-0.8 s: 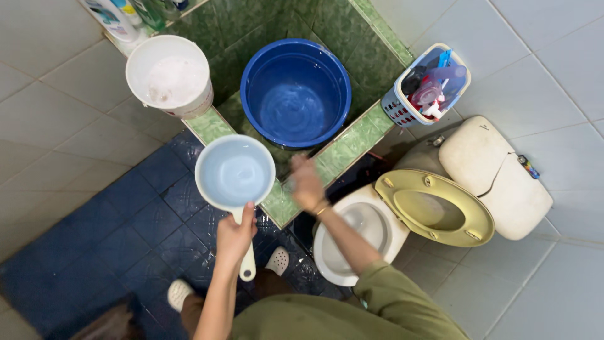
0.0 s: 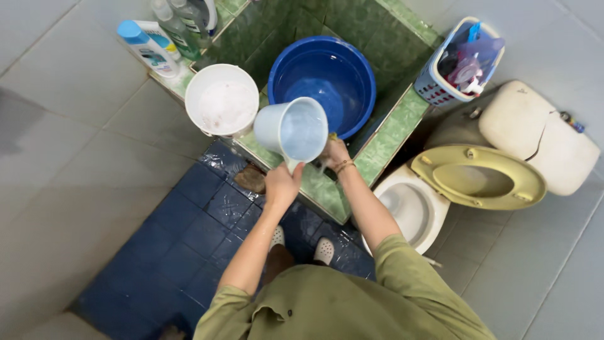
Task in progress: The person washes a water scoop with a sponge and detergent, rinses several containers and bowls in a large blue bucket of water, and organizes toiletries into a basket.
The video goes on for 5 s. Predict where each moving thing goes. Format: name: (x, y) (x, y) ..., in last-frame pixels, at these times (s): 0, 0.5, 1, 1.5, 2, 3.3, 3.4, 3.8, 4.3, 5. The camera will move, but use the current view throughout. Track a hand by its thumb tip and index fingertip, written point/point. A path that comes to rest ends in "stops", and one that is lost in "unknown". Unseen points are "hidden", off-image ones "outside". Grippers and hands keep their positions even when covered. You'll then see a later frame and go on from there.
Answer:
pale blue water scoop: (293, 131) (292, 124) (297, 119) (301, 114) (309, 113) (376, 105) (369, 113) (299, 115) (196, 62) (264, 145)
yellow-green sponge: (332, 139) (322, 155) (322, 157) (322, 151) (325, 156) hidden hidden hidden (294, 129) hidden
left hand: (302, 163)/(291, 170) (294, 157)/(284, 160) (295, 153)/(283, 155) (297, 149)/(285, 152) (305, 150)/(294, 151) (357, 145)/(352, 134) (348, 150)/(345, 138) (272, 158)/(273, 140) (206, 121)/(194, 121) (260, 185)/(261, 192)
right hand: (318, 139)/(315, 134) (325, 137)/(320, 138) (324, 141)/(318, 138) (331, 141)/(325, 134) (331, 136)/(322, 133) (383, 126)/(392, 116) (373, 136)/(381, 125) (302, 157)/(311, 147) (297, 119)/(296, 117) (339, 111)/(319, 136)

